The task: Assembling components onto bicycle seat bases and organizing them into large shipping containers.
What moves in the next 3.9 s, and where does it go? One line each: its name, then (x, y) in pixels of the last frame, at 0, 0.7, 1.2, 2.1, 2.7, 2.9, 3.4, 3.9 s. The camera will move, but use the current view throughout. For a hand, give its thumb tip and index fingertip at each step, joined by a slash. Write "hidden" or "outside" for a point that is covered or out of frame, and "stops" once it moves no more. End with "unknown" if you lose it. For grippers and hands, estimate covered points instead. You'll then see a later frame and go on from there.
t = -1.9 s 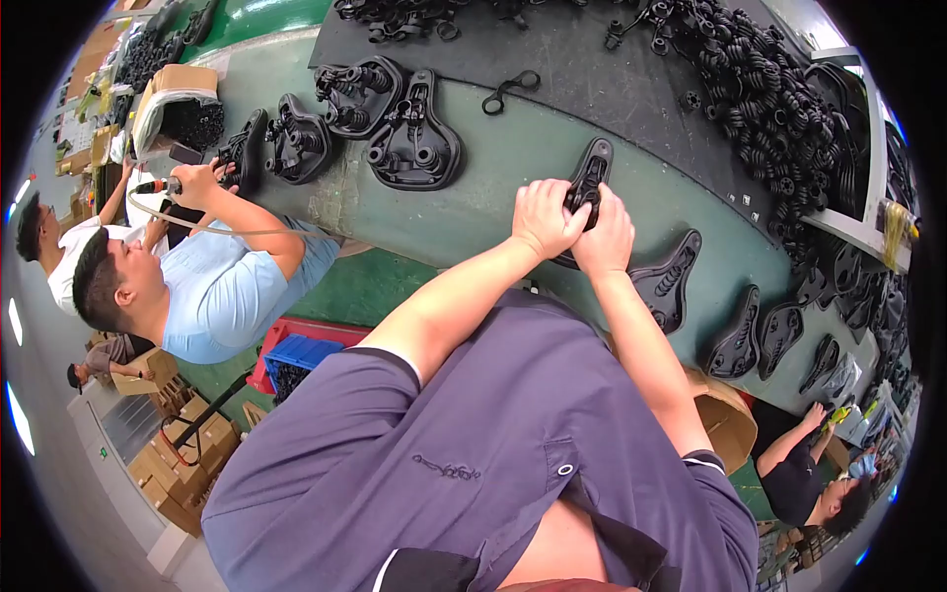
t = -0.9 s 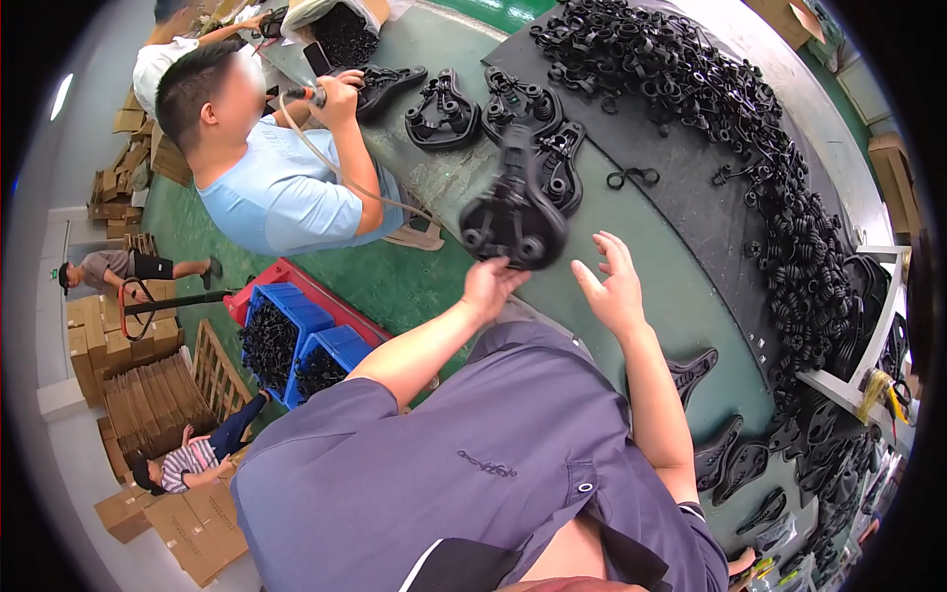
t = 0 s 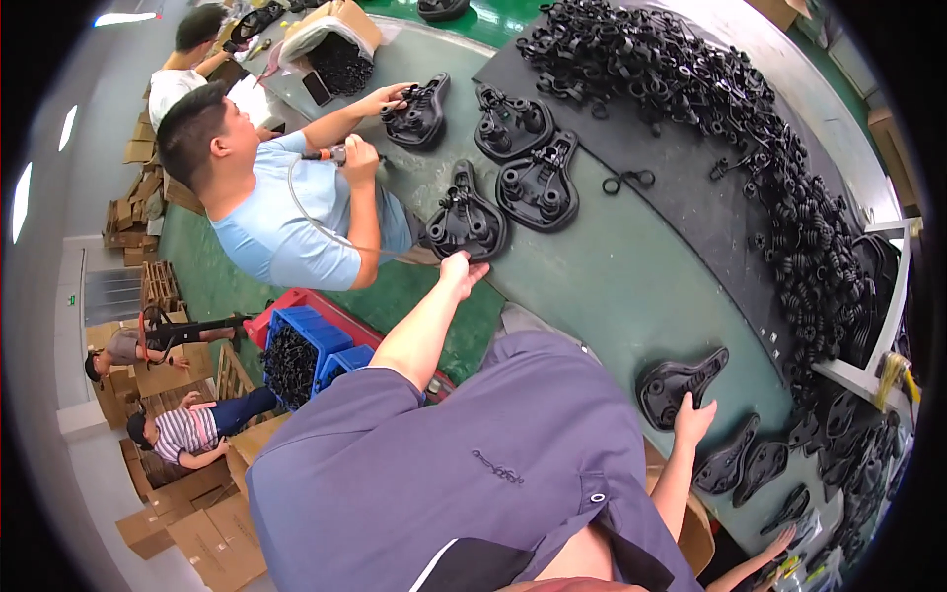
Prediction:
black bicycle seat base: (678, 388) (669, 350) (639, 311) (650, 306) (649, 298) stops
black coil spring: hidden hidden hidden (729, 333) (621, 301) stops
black coil spring: hidden hidden hidden (732, 344) (659, 332) (650, 330) stops
left hand: (465, 253)/(473, 250) (453, 237)/(458, 238) (624, 276)/(622, 254) (661, 310)/(666, 292) (616, 311)/(629, 290) (614, 309)/(626, 287) (628, 284)/(639, 263) (599, 206)/(593, 187)
right hand: (689, 395)/(714, 400) (688, 354)/(696, 348) (742, 343)/(755, 343) (717, 335)/(722, 335) (642, 335)/(665, 319) (636, 337)/(652, 321) (697, 341)/(730, 344) (727, 329)/(751, 336)

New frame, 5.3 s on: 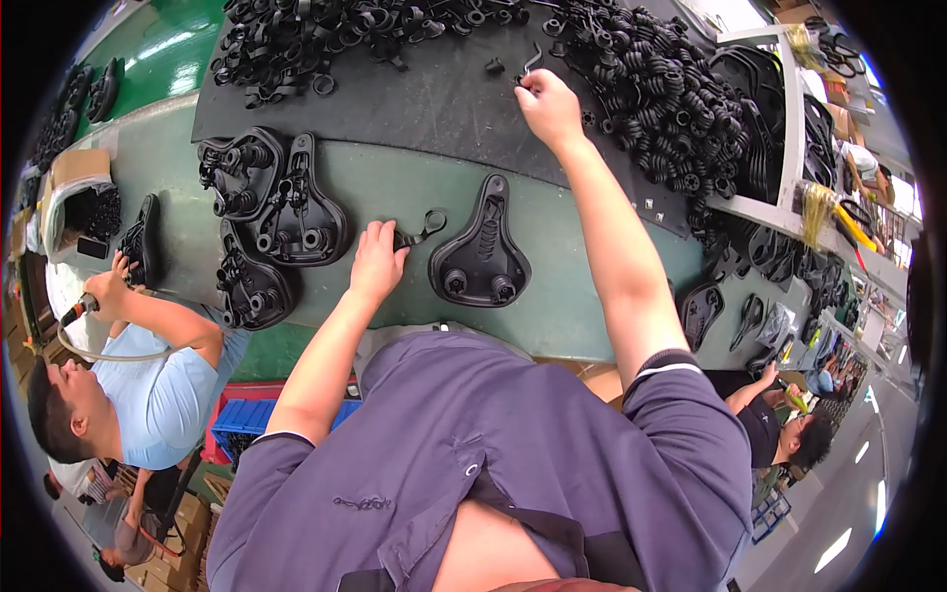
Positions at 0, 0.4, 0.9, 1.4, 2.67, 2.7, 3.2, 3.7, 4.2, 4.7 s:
black bicycle seat base: (482, 255) (482, 255) (482, 255) (487, 257) (480, 245) (481, 243) (485, 233) (478, 229) (225, 138) (211, 141)
black double-ring link: (419, 232) (465, 256) (482, 283) (480, 284) hidden hidden hidden hidden hidden hidden
black seat rail with clamp: (528, 74) (567, 257) (566, 262) (515, 240) (484, 226) (485, 223) (491, 215) (475, 208) (212, 143) (199, 145)
black coil spring: (456, 283) (456, 283) (456, 283) (456, 283) (459, 268) (459, 267) (456, 259) (453, 251) hidden hidden
black coil spring: (503, 289) (503, 289) (503, 289) (503, 289) hidden hidden hidden (511, 240) hidden hidden
left hand: (404, 253)/(393, 229) (449, 272)/(442, 239) (453, 295)/(461, 269) (452, 287)/(464, 264) (462, 286)/(464, 250) (467, 287)/(467, 249) (483, 234)/(464, 218) (449, 232)/(441, 227) (222, 163)/(232, 159) (215, 181)/(218, 174)
right hand: (516, 93)/(522, 79) (587, 264)/(586, 260) (552, 270)/(586, 243) (495, 215)/(512, 236) (463, 231)/(500, 204) (465, 231)/(503, 198) (479, 234)/(505, 206) (538, 286)/(540, 286) (493, 344)/(503, 334) (489, 354)/(500, 346)

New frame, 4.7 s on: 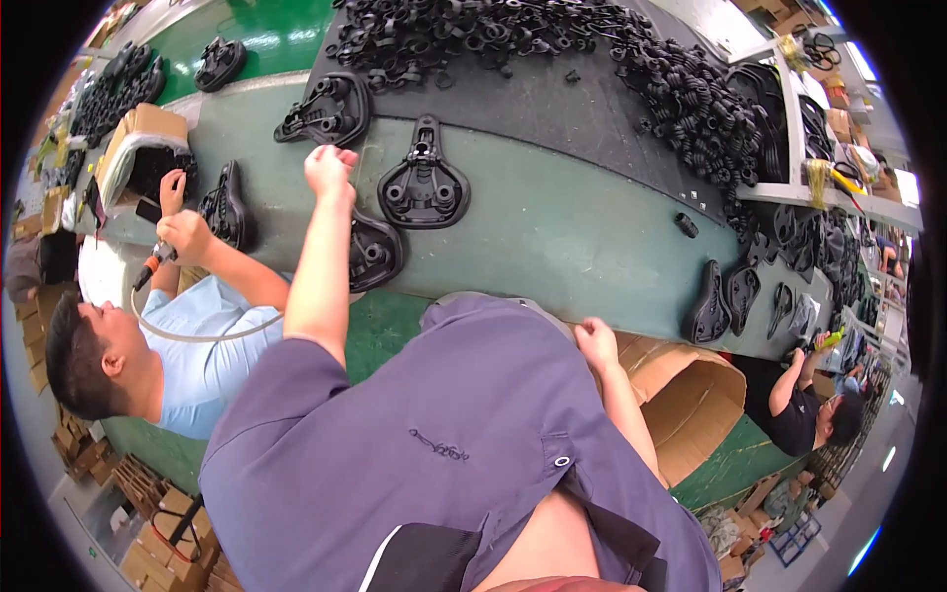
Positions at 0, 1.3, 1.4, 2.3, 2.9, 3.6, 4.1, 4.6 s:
black bicycle seat base: (707, 308) (707, 308) (707, 308) (656, 300) (548, 234) (569, 231) stops
black bicycle seat base: (741, 293) (741, 293) (741, 293) (716, 305) (692, 263) stops
black coil spring: (682, 222) (682, 222) (682, 222) (682, 222) (680, 215) (557, 244) (553, 254) (553, 254)
black coil spring: (691, 231) (691, 231) (691, 231) (691, 231) (689, 215) (611, 245) (592, 256) (592, 256)
left hand: (329, 146)/(330, 142) (369, 226)/(369, 227) (452, 226)/(447, 221) (646, 287)/(648, 267) (528, 221)/(524, 202) (554, 253)/(554, 230) (555, 238)/(552, 213) (354, 29)/(336, 34)
right hand: (575, 328)/(582, 324) (593, 258)/(595, 244) (657, 287)/(659, 282) (686, 313)/(682, 314) (666, 219)/(679, 206) (608, 248)/(602, 238) (615, 268)/(618, 249) (654, 295)/(658, 280)

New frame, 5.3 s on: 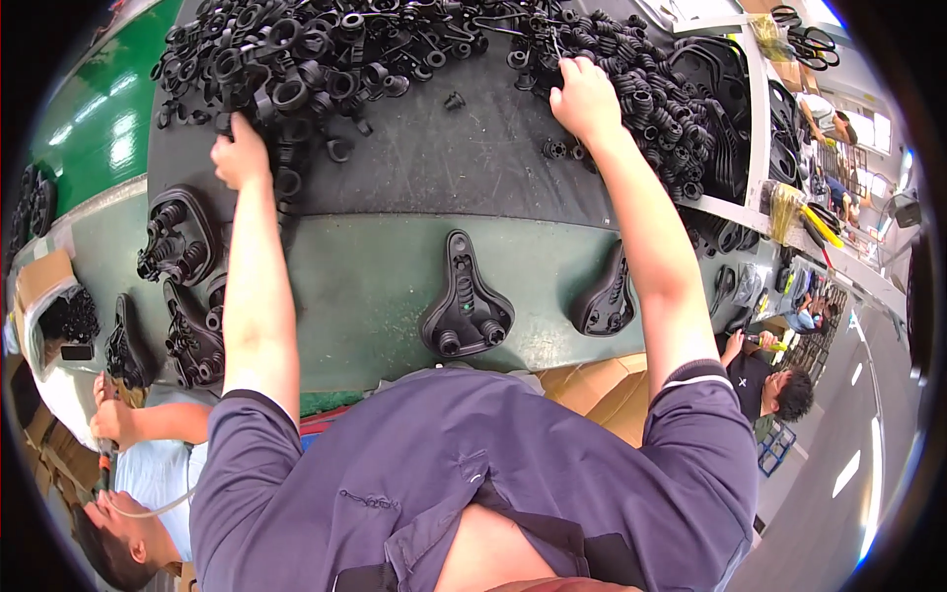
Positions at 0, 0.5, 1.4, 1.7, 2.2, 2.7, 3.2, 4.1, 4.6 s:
black bicycle seat base: (466, 305) (466, 305) (466, 305) (466, 305) (466, 305) (466, 305) (468, 311) (466, 295) (434, 316)
black coil spring: (493, 330) (493, 330) (493, 330) (493, 330) (493, 330) (493, 330) (493, 330) (470, 321) (458, 316)
black double-ring link: (226, 126) (282, 160) (373, 301) (370, 300) (391, 285) (468, 328) (465, 331) hidden hidden
black seat rail with clamp: hidden (533, 85) (555, 255) (576, 271) (534, 308) (522, 320) (507, 319) (475, 297) (436, 319)
black seat rail with clamp: hidden hidden (537, 216) (564, 229) (551, 252) stops
left hand: (238, 113)/(231, 132) (302, 145)/(297, 152) (375, 308)/(362, 297) (374, 322)/(352, 300) (393, 315)/(370, 297) (446, 350)/(452, 328) (446, 348)/(447, 323) (459, 278)/(435, 266) (406, 315)/(390, 298)
right hand: (554, 89)/(562, 66) (537, 102)/(538, 95) (566, 244)/(566, 258) (581, 249)/(578, 264) (511, 331)/(524, 321) (513, 318)/(526, 279) (462, 273)/(483, 283) (449, 292)/(474, 252) (603, 268)/(622, 258)

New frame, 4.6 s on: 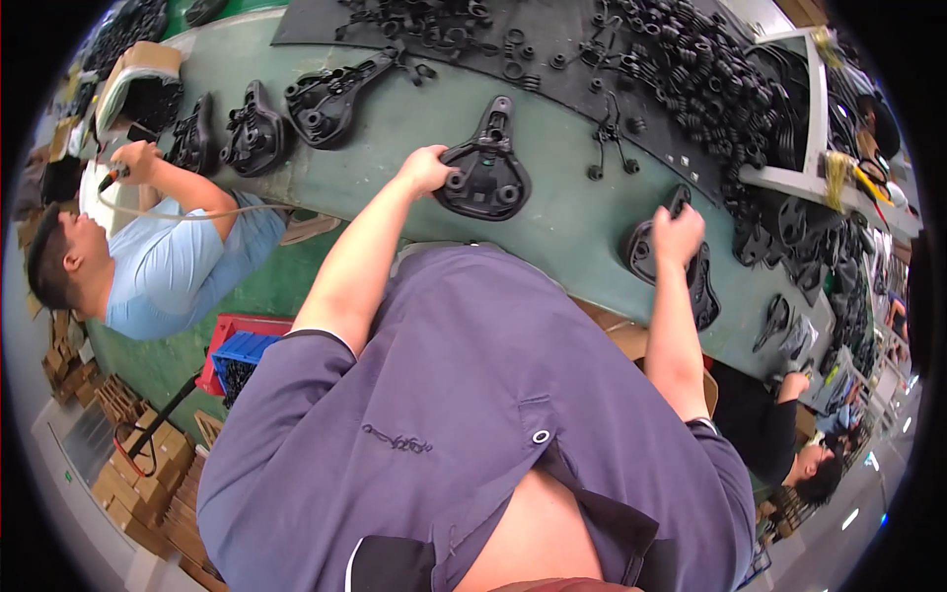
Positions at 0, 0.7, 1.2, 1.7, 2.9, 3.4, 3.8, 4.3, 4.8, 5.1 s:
black bicycle seat base: (484, 170) (333, 135) (343, 128) stops
black bicycle seat base: (653, 244) (606, 226) (521, 190) (511, 179) (518, 175) stops
black bicycle seat base: (703, 292) (703, 292) (703, 292) (690, 297) (643, 220) stops
black coil spring: (507, 192) (351, 165) hidden hidden hidden hidden hidden hidden hidden hidden
black seat rail with clamp: (485, 154) (335, 130) (325, 127) stops
black seat rail with clamp: (610, 135) (610, 135) (610, 135) (610, 135) (610, 135) (610, 135) (610, 135) (610, 135) (588, 132) (603, 135)
black coil spring: hidden hidden hidden hidden (589, 118) (483, 192) (494, 190) (484, 199) stops
black coil spring: hidden hidden hidden hidden (603, 132) (546, 196) (530, 198) (531, 204) stops
black double-ring link: hidden hidden hidden hidden hidden hidden hidden (407, 63) (476, 58) (438, 143)
left hand: (458, 174)/(450, 160) (315, 147)/(307, 140) (285, 135)/(284, 134) (475, 169)/(465, 151) (551, 152)/(548, 132) (477, 208)/(489, 186) (489, 203)/(492, 185) (422, 61)/(409, 71) (479, 61)/(474, 56) (444, 158)/(427, 150)
right hand: (664, 210)/(684, 208) (600, 258)/(608, 261) (547, 216)/(559, 201) (690, 273)/(701, 267) (582, 137)/(589, 107) (529, 201)/(546, 173) (510, 201)/(518, 197) (510, 208)/(513, 200) (604, 129)/(603, 140) (614, 117)/(615, 125)

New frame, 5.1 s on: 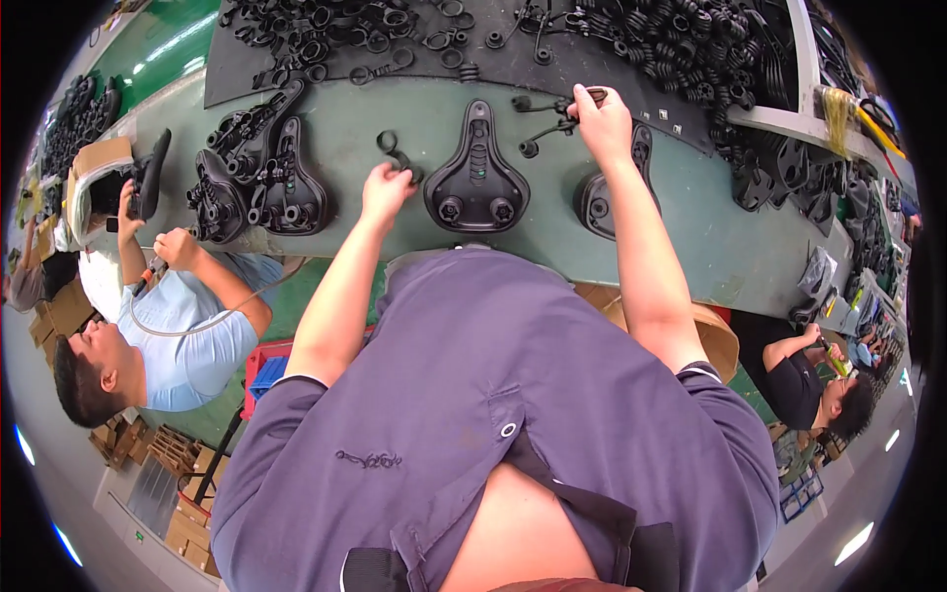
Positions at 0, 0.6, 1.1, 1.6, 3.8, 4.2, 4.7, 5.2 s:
black bicycle seat base: (476, 179) (476, 179) (476, 179) (477, 183) (311, 179) stops
black bicycle seat base: (608, 197) (608, 197) (608, 197) (608, 197) (608, 197) (608, 197) (517, 171) (529, 169)
black seat rail with clamp: (562, 115) (557, 149) (552, 161) (478, 166) (298, 170) stops
black double-ring link: (397, 155) (398, 172) (476, 202) hidden hidden hidden hidden hidden
pair of black coil springs: hidden hidden hidden hidden hidden (724, 143) (724, 143) (540, 169)
left hand: (405, 171)/(389, 164) (374, 175)/(375, 161) (452, 202)/(451, 191) (454, 226)/(457, 195) (328, 211)/(335, 212) (463, 148)/(454, 133) (469, 159)/(460, 146) (525, 169)/(523, 149)
right hand: (573, 90)/(577, 96) (542, 157)/(573, 122) (543, 128)/(538, 145) (453, 168)/(489, 147) (608, 165)/(620, 154) (702, 141)/(736, 136) (707, 143)/(725, 139) (532, 187)/(536, 159)

